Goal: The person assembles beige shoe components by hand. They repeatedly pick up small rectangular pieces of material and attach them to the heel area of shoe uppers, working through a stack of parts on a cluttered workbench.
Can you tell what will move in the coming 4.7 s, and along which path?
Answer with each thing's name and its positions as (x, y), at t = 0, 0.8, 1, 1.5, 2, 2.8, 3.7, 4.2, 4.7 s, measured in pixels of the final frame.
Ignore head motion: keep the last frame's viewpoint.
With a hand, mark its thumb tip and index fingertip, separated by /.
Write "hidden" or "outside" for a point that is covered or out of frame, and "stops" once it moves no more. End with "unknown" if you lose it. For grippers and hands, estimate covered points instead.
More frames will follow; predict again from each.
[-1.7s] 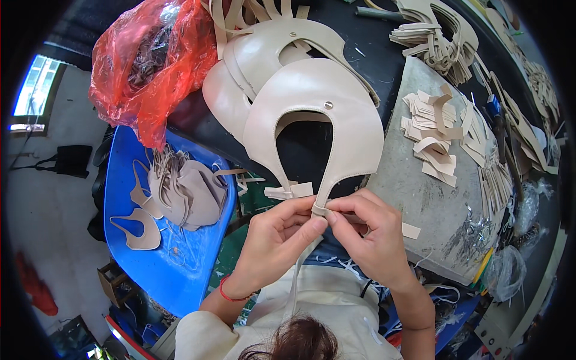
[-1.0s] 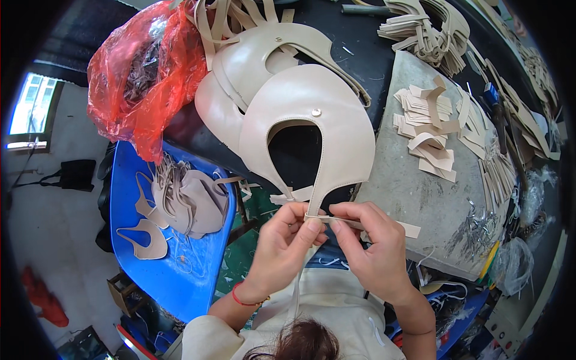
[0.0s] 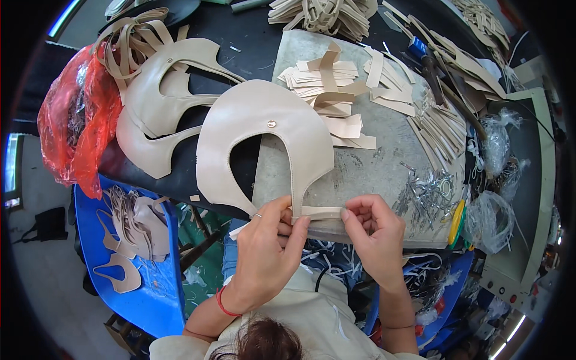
beige shoe upper with metal stud: (267, 128) (254, 139) (267, 152) outside outside stops
thin beige strip: (320, 215) (295, 240) (282, 257) hidden hidden hidden hidden hidden hidden
thin beige strip: hidden hidden hidden hidden hidden (363, 190) (327, 210) (313, 202) (316, 199)
wide beige rectangular piece: (321, 212) (289, 248) hidden hidden hidden hidden hidden hidden hidden
left hand: (303, 220)/(293, 200) (273, 246)/(274, 218) (262, 261)/(261, 232) outside (313, 111)/(325, 78) (357, 190)/(358, 183) (334, 210)/(332, 208) (313, 201)/(319, 198) (317, 199)/(318, 194)
right hand: (344, 214)/(350, 207) (288, 256)/(293, 245) (277, 273)/(283, 264) (392, 211)/(390, 192) (444, 133)/(446, 125) (414, 149)/(420, 132) (349, 226)/(350, 205) (361, 208)/(360, 197) (404, 185)/(409, 170)

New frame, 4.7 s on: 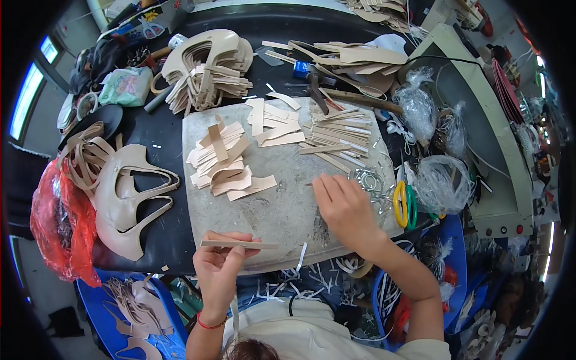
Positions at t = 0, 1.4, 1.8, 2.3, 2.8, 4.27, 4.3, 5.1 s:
beige shoe upper with metal stud: (115, 180) (115, 180) (115, 180) (103, 178) (179, 268) (189, 262) (189, 262) (179, 265)
thin beige strip: (239, 244) (227, 237) (233, 223) (232, 245) (222, 248) (239, 262) (239, 262) (229, 258)
left hand: (238, 244)/(239, 239) (222, 239)/(222, 236) (133, 205)/(134, 193) (116, 196)/(110, 181) (196, 266)/(196, 245) (219, 268)/(225, 260) (220, 268)/(226, 260) (206, 269)/(207, 262)
right hand: (323, 201)/(321, 186) (263, 246)/(251, 228) (256, 228)/(248, 221) (259, 243)/(252, 239) (239, 250)/(231, 241) (238, 267)/(236, 254) (239, 267)/(236, 254) (258, 176)/(264, 167)

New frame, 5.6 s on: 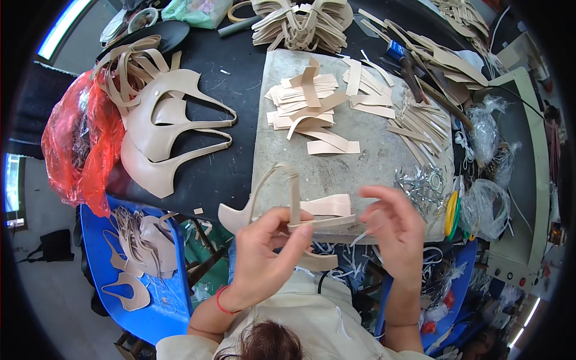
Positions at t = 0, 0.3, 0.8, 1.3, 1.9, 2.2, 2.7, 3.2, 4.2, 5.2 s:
beige shoe upper with metal stud: (270, 218) (266, 218) (262, 213) (266, 222) (205, 89) (194, 120) (182, 128) stops
thin beige strip: (324, 221) (324, 212) (325, 215) (320, 230) (266, 221) (237, 214) (188, 203) stops
thin beige strip: hidden hidden hidden hidden hidden hidden hidden (366, 170) (319, 230) (316, 207)
left hand: (303, 227)/(304, 219) (316, 216)/(311, 206) (315, 213)/(309, 201) (305, 243)/(300, 227) (290, 185)/(296, 168) (200, 211)/(208, 204) (298, 243)/(312, 226) (339, 241)/(346, 223) (320, 231)/(323, 231) (306, 207)/(314, 203)
right hand: (362, 209)/(365, 192) (345, 208)/(344, 201) (343, 207)/(352, 199) (327, 239)/(329, 220) (356, 200)/(355, 184) (426, 168)/(426, 159) (411, 138)/(411, 130) (389, 181)/(389, 169) (343, 230)/(342, 224) (364, 227)/(362, 217)

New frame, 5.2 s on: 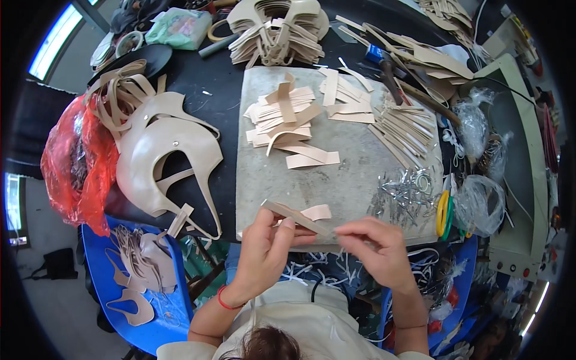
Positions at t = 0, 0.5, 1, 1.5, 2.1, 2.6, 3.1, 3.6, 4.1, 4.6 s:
beige shoe upper with metal stud: (168, 153) (168, 153) (168, 153) (168, 158) (168, 163) (174, 162) (175, 162) (209, 165) (246, 160) (237, 165)
thin beige strip: (180, 220) (180, 220) (180, 220) hidden hidden (191, 231) (189, 230) (217, 244) (247, 258) hidden
thin beige strip: (299, 219) (294, 221) (280, 202) (225, 230) (217, 237) (234, 235) (232, 235) (274, 233) (314, 215) (304, 229)
left hand: (288, 220)/(297, 216) (285, 225)/(292, 218) (245, 217)/(231, 203) (214, 242)/(208, 215) (195, 236)/(203, 226) (214, 242)/(220, 230) (219, 239)/(222, 228) (260, 246)/(261, 237) (303, 226)/(294, 212) (285, 242)/(279, 229)
right hand: (348, 236)/(345, 225) (314, 238)/(322, 219) (299, 221)/(291, 206) (238, 232)/(232, 223) (220, 238)/(219, 235) (227, 238)/(231, 222) (230, 237)/(233, 223) (298, 219)/(298, 207) (338, 208)/(339, 200) (327, 221)/(326, 211)

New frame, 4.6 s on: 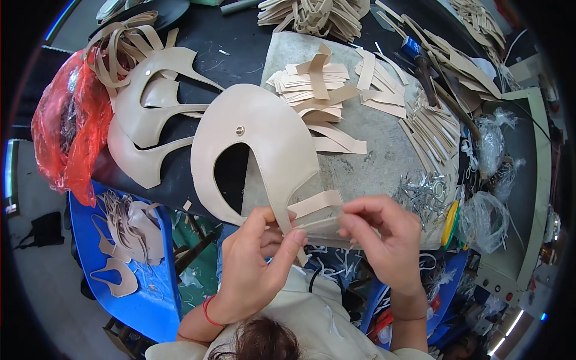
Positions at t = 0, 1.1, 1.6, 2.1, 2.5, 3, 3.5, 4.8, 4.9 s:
beige shoe upper with metal stud: (252, 139) (254, 131) (222, 159) outside outside stops
thin beige strip: (320, 223) (327, 198) (295, 256) hidden hidden hidden hidden hidden hidden
thin beige strip: hidden hidden hidden hidden (441, 116) (444, 136) (328, 204) (307, 213) (311, 213)
small stack of beige rectangular pieces: (316, 202) (316, 202) (316, 202) (316, 202) (316, 202) (327, 179) (313, 178) stops
left hand: (296, 235)/(290, 219) (309, 212)/(300, 199) (268, 267)/(258, 240) outside (322, 131)/(334, 104) (304, 200)/(329, 178) (338, 219)/(340, 212) (307, 215)/(316, 206) (308, 215)/(318, 208)
right hand: (346, 218)/(347, 207) (363, 197)/(380, 176) (281, 265)/(277, 257) (386, 200)/(379, 190) (445, 130)/(447, 123) (450, 142)/(449, 129) (359, 219)/(358, 209) (403, 219)/(406, 204) (405, 219)/(407, 207)

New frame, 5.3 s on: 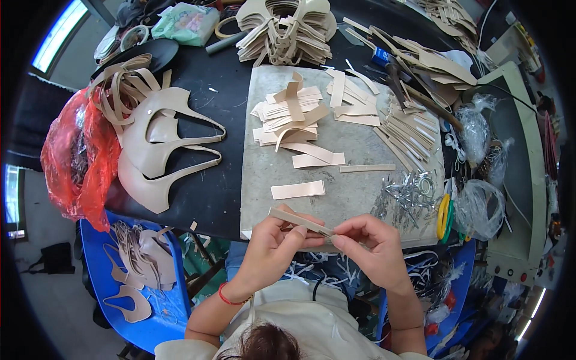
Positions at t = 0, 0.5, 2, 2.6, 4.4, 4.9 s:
beige shoe upper with metal stud: (146, 124) (146, 124) (248, 226) (239, 226) (250, 227) (245, 222)
thin beige strip: (301, 221) (294, 215) (270, 224) (292, 243) (308, 194) (309, 202)
left hand: (302, 224)/(310, 222) (292, 220)/(303, 213) (269, 242)/(264, 210) (272, 244)/(274, 226) (300, 193)/(286, 183) (294, 208)/(293, 196)
right hand: (336, 240)/(335, 231) (342, 235)/(351, 209) (284, 229)/(279, 218) (287, 244)/(292, 231) (330, 188)/(331, 186) (323, 208)/(324, 183)

